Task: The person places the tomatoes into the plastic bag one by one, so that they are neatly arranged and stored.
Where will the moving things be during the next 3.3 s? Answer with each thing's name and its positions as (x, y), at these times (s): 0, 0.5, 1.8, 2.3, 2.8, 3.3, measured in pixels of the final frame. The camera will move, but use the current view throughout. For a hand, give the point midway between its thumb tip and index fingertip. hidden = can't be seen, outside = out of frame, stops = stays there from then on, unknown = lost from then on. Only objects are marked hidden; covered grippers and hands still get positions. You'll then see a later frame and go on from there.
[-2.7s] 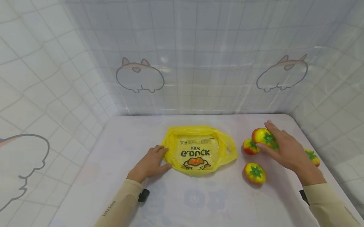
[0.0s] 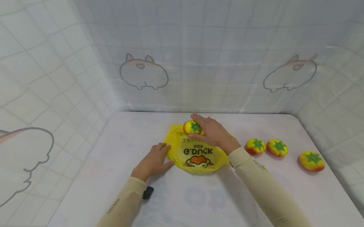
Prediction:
yellow-red toy tomato: (193, 129) (188, 134) (183, 136) (184, 137) stops
right hand: (185, 126) (179, 132) (175, 135) (175, 135) (179, 133) (193, 129)

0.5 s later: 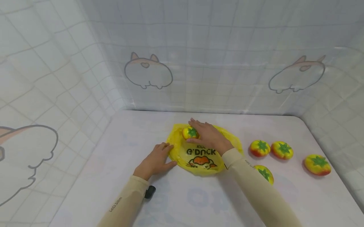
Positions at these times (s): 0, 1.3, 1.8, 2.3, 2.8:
right hand: (183, 132) (178, 135) (178, 135) (183, 133) (197, 129)

